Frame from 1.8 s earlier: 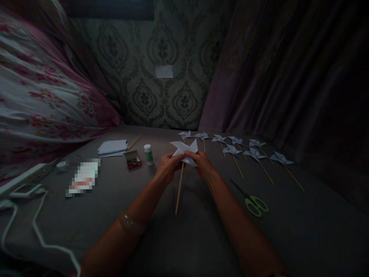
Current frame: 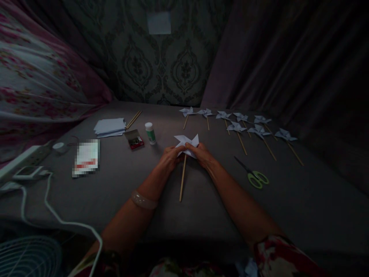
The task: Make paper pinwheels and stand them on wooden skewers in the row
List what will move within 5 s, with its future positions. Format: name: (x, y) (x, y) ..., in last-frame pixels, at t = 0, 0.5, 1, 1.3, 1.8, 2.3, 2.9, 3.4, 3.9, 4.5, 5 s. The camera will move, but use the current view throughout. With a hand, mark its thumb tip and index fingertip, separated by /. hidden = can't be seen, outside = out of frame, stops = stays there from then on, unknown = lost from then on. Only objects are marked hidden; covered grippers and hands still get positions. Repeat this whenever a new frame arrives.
white paper pinwheel on a wooden skewer: (186, 147) (188, 152) (187, 153) (186, 153) (187, 154) (187, 153) (188, 153) (188, 154) (188, 153) (187, 152) (210, 117)
left hand: (187, 147)/(185, 147) (184, 144)/(181, 150) (187, 156)/(182, 152) (188, 157)/(183, 152) (188, 157)/(181, 149) (187, 156)/(181, 150) (187, 156)/(182, 150) (188, 156)/(182, 150) (187, 153)/(180, 147) (172, 136)/(172, 138) (197, 147)/(196, 144)
right hand: (184, 143)/(184, 146) (188, 145)/(196, 151) (196, 147)/(190, 142) (194, 150)/(188, 145) (190, 152)/(188, 147) (189, 159)/(188, 147) (197, 154)/(193, 149) (194, 152)/(191, 150) (202, 146)/(201, 147) (185, 169)/(186, 173) (202, 140)/(202, 143)

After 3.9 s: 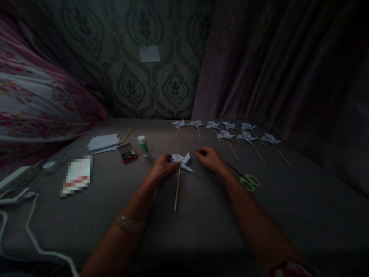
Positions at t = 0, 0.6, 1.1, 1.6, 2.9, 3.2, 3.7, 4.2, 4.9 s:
white paper pinwheel on a wooden skewer: (181, 163) (179, 162) (199, 127) (205, 120) (196, 120) (203, 123) (192, 121) (185, 126) (197, 130)
left hand: (180, 163)/(173, 158) (164, 147)/(165, 149) (187, 156)/(188, 153) (195, 162)/(195, 162) (189, 160)/(189, 159) (191, 163)/(191, 162) (190, 162)/(189, 161) (188, 160)/(188, 161) (186, 157)/(184, 158)
right hand: (194, 155)/(193, 156) (179, 180)/(180, 183) (192, 149)/(193, 152) (194, 145)/(194, 147) (209, 138)/(202, 140) (217, 135)/(212, 124) (193, 147)/(186, 142) (180, 152)/(182, 152) (198, 149)/(197, 148)

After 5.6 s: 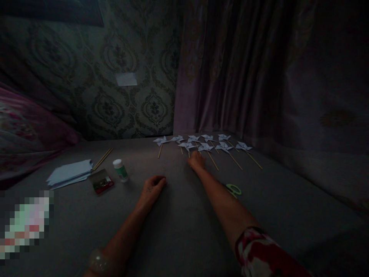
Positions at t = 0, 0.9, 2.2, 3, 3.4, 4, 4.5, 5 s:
left hand: (165, 179)/(167, 179) (165, 179)/(166, 179) (165, 178)/(167, 179) (165, 177)/(167, 174) (153, 172)/(156, 169) (74, 166)/(78, 161) (32, 181)/(34, 177) (30, 187)/(33, 184)
right hand: (192, 159)/(191, 157) (190, 159)/(189, 159) (190, 161)/(190, 161) (169, 186)/(167, 187) (169, 187)/(167, 187) (169, 188)/(167, 188) (169, 190)/(167, 190) (162, 197)/(161, 199)

